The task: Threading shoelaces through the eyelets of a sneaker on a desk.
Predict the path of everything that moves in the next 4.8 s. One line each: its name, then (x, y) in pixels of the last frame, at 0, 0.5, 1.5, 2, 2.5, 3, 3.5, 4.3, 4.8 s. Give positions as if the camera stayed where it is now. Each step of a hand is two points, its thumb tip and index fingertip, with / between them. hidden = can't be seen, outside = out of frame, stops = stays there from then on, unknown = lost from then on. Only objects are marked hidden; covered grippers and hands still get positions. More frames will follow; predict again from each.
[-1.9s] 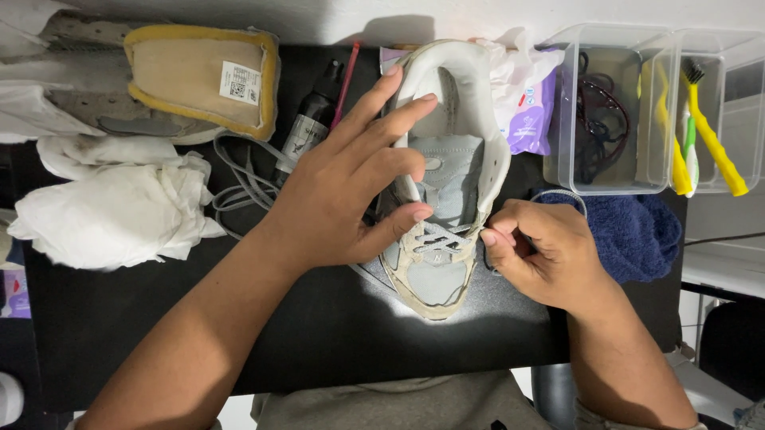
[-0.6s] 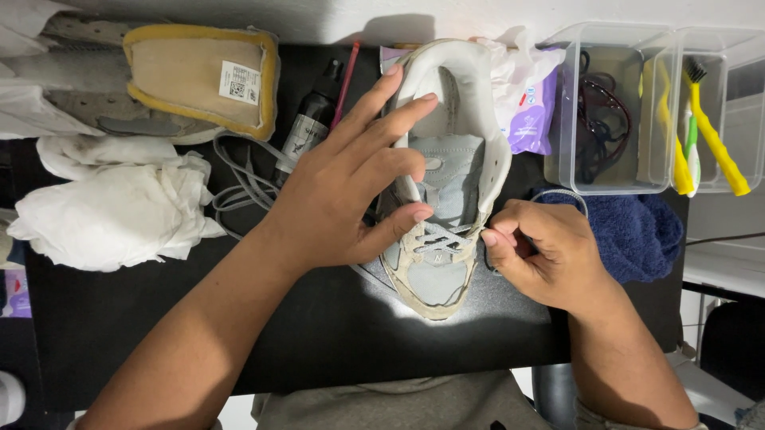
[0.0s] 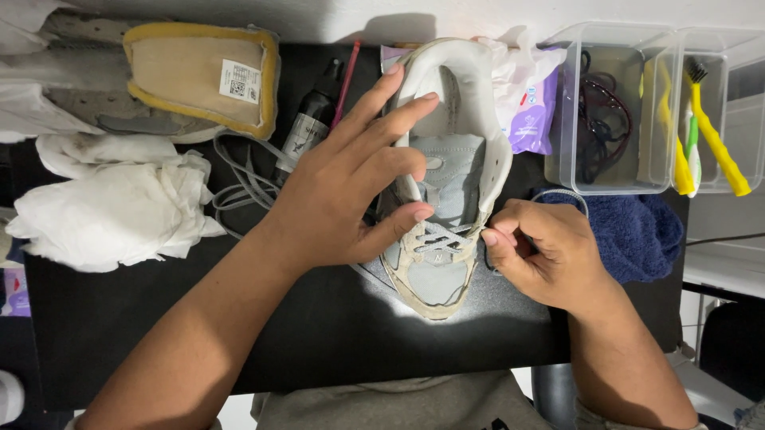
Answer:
gray shoelace: (445, 238) (445, 238) (458, 245) (444, 242) (443, 241) (444, 240) (460, 237) (457, 237) (452, 237)
left hand: (434, 209)/(416, 179) (432, 210)/(416, 178) (440, 246)/(428, 250) (375, 203)/(429, 189) (368, 196)/(427, 185) (399, 225)/(424, 205) (447, 226)/(435, 238) (456, 223)/(434, 239) (436, 238)/(425, 245)
right hand: (486, 234)/(501, 246) (486, 234)/(501, 245) (515, 225)/(482, 221) (511, 228)/(480, 219) (509, 230)/(479, 221) (508, 229)/(480, 219) (512, 222)/(481, 219) (506, 228)/(479, 218) (512, 224)/(477, 218)

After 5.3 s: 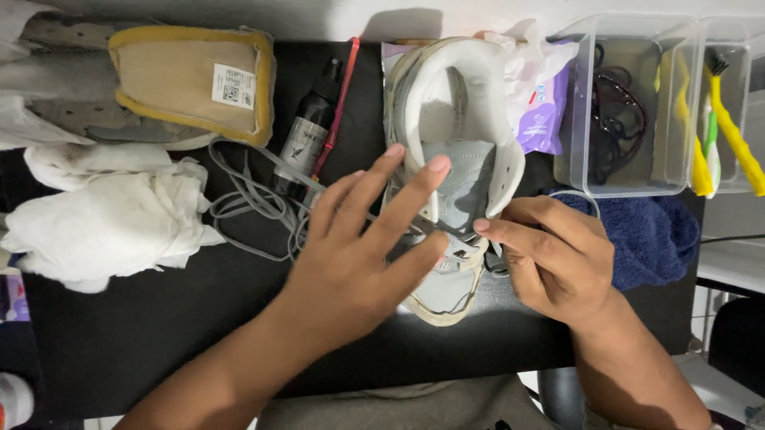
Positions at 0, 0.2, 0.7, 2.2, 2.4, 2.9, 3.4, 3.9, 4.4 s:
gray shoelace: (458, 245) (460, 244) (457, 240) (444, 253) (455, 252) (442, 257) (456, 255) (444, 258) (452, 255)
left hand: (445, 243)/(432, 243) (468, 237)/(432, 248) (456, 227)/(440, 245) (410, 297)/(385, 279) (462, 301)/(428, 254) (385, 274)/(371, 295) (450, 275)/(445, 240) (292, 361)/(316, 307) (457, 282)/(420, 272)
right hand: (509, 235)/(483, 224) (500, 243)/(485, 223) (509, 248)/(485, 224) (515, 262)/(482, 235) (515, 264)/(483, 234) (520, 257)/(492, 234) (515, 261)/(484, 236) stops

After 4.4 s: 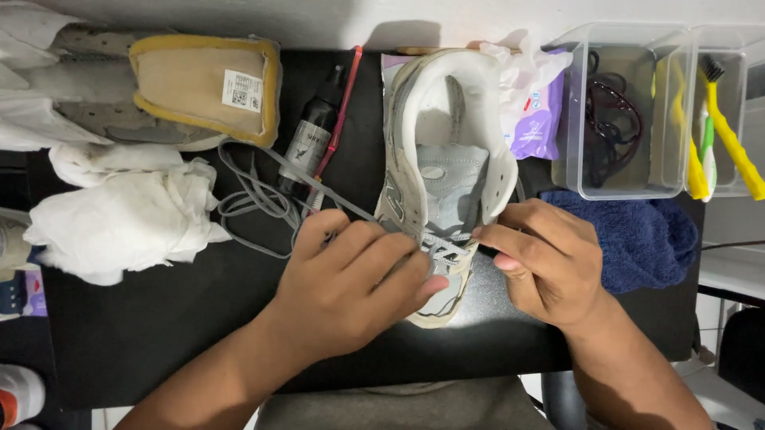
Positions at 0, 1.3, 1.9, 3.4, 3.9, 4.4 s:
gray and white sneaker: (447, 188) (449, 186) (465, 190) (446, 199) stops
gray shoelace: (443, 250) (440, 249) (473, 250) (451, 270) (431, 259) (420, 252)
left hand: (447, 275)/(413, 266) (379, 283)/(374, 277) (466, 230)/(457, 233) (248, 295)/(201, 278) unknown
right hand: (506, 258)/(478, 234) (511, 255)/(480, 236) (495, 255)/(513, 241) (481, 239)/(498, 256) (478, 226)/(493, 249) (480, 233)/(497, 254)

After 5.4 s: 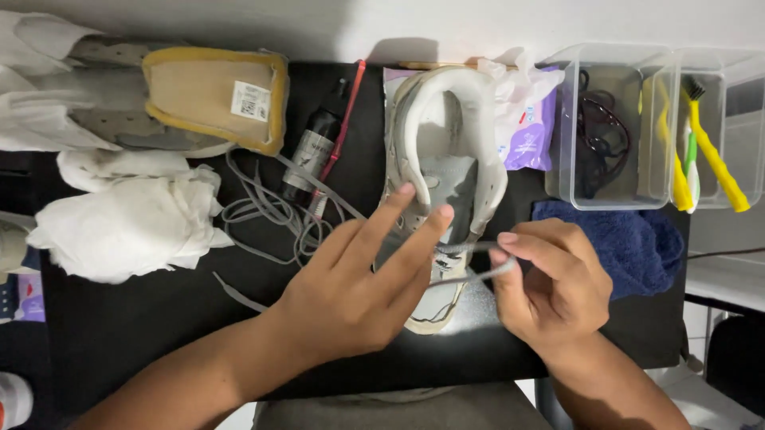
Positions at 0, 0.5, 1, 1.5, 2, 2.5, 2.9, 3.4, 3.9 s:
gray shoelace: (457, 250) (442, 265) (416, 255) (404, 254) (452, 313) (447, 284) (436, 260) (446, 266) (456, 260)
left hand: (440, 261)/(432, 242) (431, 257)/(420, 247) (297, 357)/(238, 352) (174, 407)/(92, 428) (440, 317)/(443, 303) (336, 310)/(342, 320) (396, 355)/(393, 268) (434, 278)/(437, 275) (462, 224)/(456, 236)
right hand: (502, 248)/(512, 238) (480, 276)/(464, 252) (475, 286)/(454, 242) (459, 249)/(455, 238) (465, 329)/(450, 297) (557, 261)/(551, 271) (481, 301)/(461, 280) (458, 282)/(474, 270) (452, 253)/(495, 230)

